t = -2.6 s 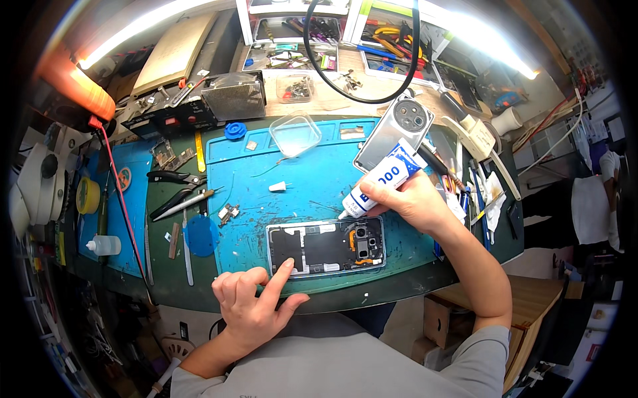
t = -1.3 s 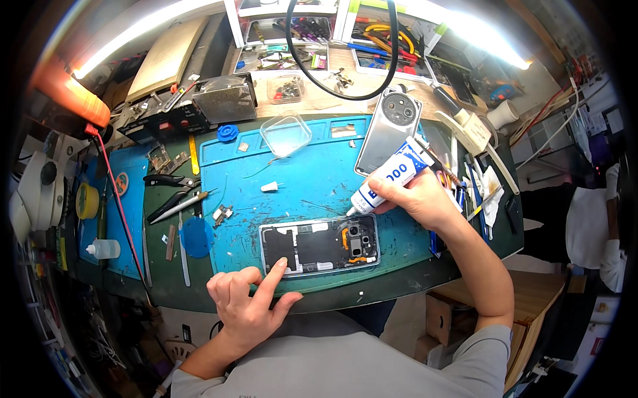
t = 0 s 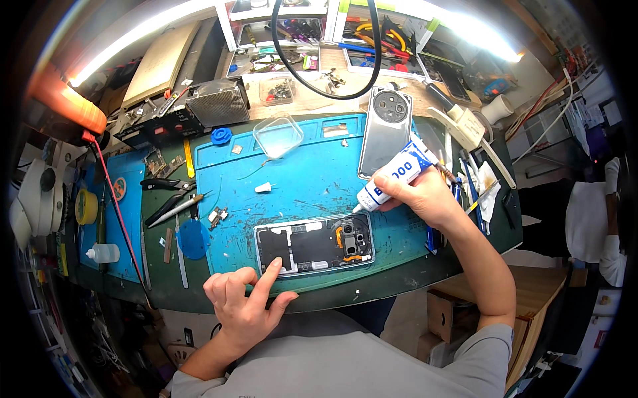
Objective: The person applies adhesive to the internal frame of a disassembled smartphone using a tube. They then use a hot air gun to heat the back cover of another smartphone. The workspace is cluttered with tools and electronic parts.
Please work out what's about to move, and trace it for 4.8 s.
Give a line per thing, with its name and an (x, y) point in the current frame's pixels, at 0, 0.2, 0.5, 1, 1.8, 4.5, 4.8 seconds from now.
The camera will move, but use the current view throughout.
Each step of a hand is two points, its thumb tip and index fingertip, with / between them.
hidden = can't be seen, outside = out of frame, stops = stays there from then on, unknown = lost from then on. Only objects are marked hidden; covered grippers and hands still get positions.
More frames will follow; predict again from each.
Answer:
white and blue B-7000 glue tube: (396, 176) (398, 175) (400, 175) (404, 175) (410, 176) (415, 195) (415, 198)

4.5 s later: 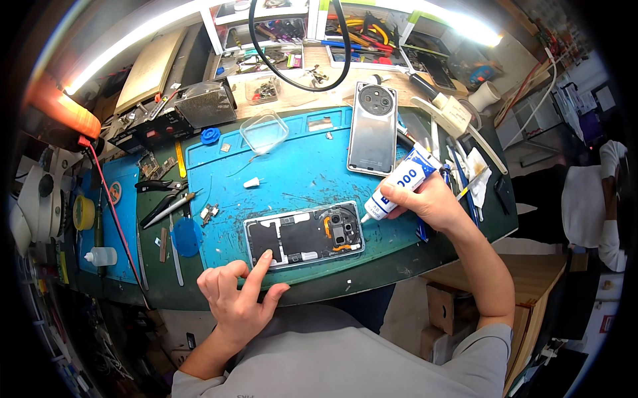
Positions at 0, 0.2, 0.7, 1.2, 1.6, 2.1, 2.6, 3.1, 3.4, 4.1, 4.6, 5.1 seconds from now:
white and blue B-7000 glue tube: (402, 183) (402, 186) (403, 190) (403, 193) (402, 195) (402, 198) (400, 201) (400, 205) (480, 234) (479, 303) (477, 302) (476, 247)
small crumpled white wipe: hidden hidden hidden hidden hidden hidden hidden hidden hidden hidden (401, 119) (447, 209)

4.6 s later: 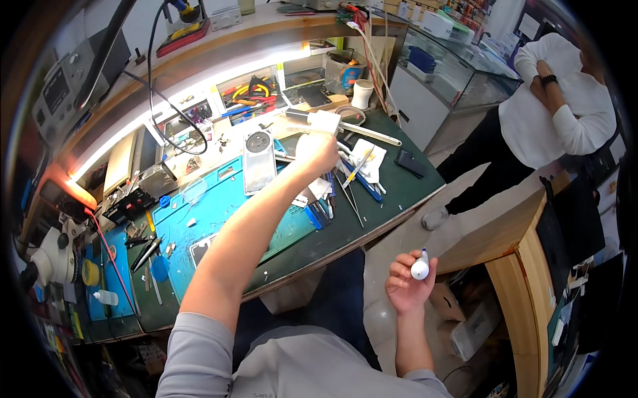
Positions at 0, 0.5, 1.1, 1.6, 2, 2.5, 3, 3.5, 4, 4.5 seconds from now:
white and blue B-7000 glue tube: (421, 267) (381, 215) (389, 210) (300, 260) (184, 306) (152, 311) (158, 317) (161, 320) stops
metal tweezers: (352, 201) (352, 201) (352, 201) (352, 201) (352, 201) (337, 208) (315, 269) (306, 275) stops
small crumpled white wipe: (302, 147) (340, 196) (351, 173) (319, 147) stops
left hand: (332, 150)/(326, 150) (324, 196)/(322, 187) (333, 166)/(327, 147) (315, 284)/(308, 231) (185, 324)/(182, 289) (148, 323)/(141, 293) (161, 335)/(151, 304) (162, 335)/(156, 311) stops
right hand: (434, 259)/(419, 253) (389, 214)/(371, 197) (390, 208)/(389, 184) (331, 248)/(293, 249) (364, 215)/(372, 211) (349, 204)/(352, 196) (295, 278)/(298, 252) (289, 270)/(285, 256) stops

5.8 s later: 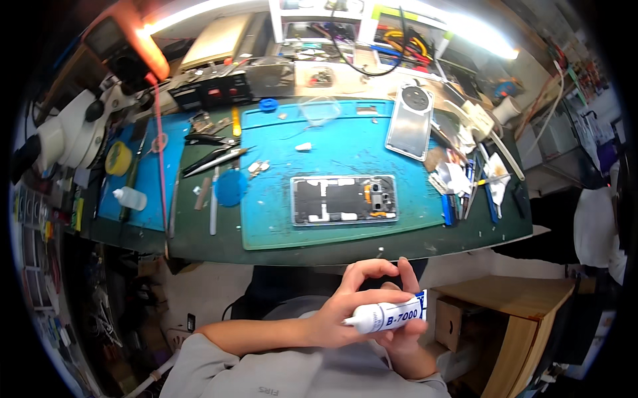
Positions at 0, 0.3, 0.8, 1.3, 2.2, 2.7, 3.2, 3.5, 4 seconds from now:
white and blue B-7000 glue tube: (390, 314) (366, 272) (366, 270) (333, 273) stops
left hand: (386, 340)/(404, 296) (291, 292)/(285, 274) (279, 258)/(284, 255) (305, 277)/(304, 256) (306, 275)/(305, 255) stops
right hand: (428, 330)/(405, 260) (370, 294)/(366, 243) (336, 285)/(358, 250) (309, 273)/(322, 250) (310, 270)/(321, 249) (310, 268)/(322, 249) (311, 267)/(323, 248) (311, 267)/(324, 248) (313, 271)/(325, 250)

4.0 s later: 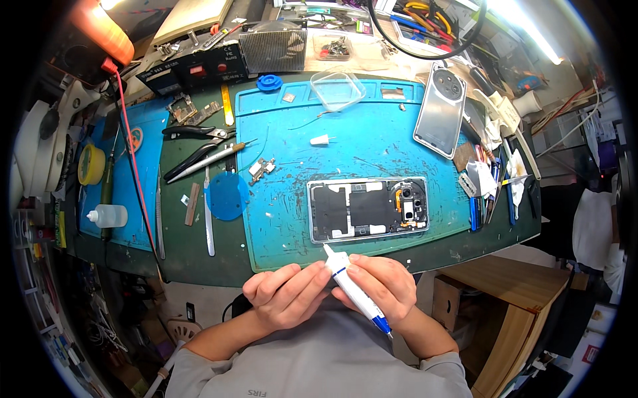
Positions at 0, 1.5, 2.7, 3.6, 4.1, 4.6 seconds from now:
white and blue B-7000 glue tube: (357, 291) (371, 292) (362, 290) (366, 289) (370, 288) (374, 289)
left hand: (321, 284)/(325, 267) (282, 234)/(330, 193) (283, 238)/(326, 197) stops
right hand: (334, 287)/(350, 267) (346, 289)/(364, 269) (341, 284)/(356, 265) (344, 283)/(363, 264) (349, 281)/(367, 263) (353, 280)/(371, 262)

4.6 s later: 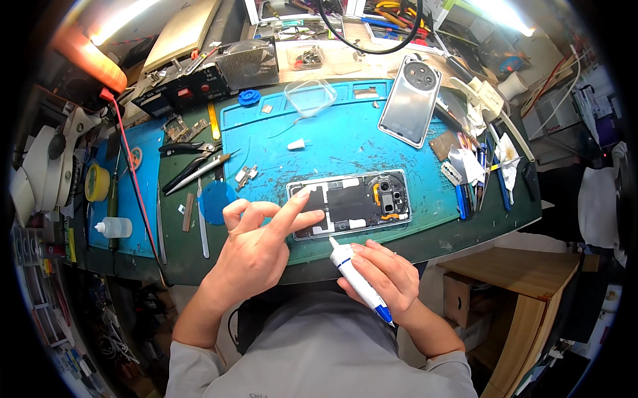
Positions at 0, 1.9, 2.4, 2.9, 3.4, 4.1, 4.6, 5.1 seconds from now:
white and blue B-7000 glue tube: (360, 283) (374, 279) (379, 278) (384, 277) (391, 274) (394, 273) (398, 272) (403, 272)
right hand: (340, 276)/(355, 256) (353, 273)/(369, 253) (358, 271)/(374, 252) (363, 270)/(381, 250) (370, 267)/(389, 248) (372, 267)/(391, 248) (375, 266)/(395, 249) (381, 265)/(401, 246)

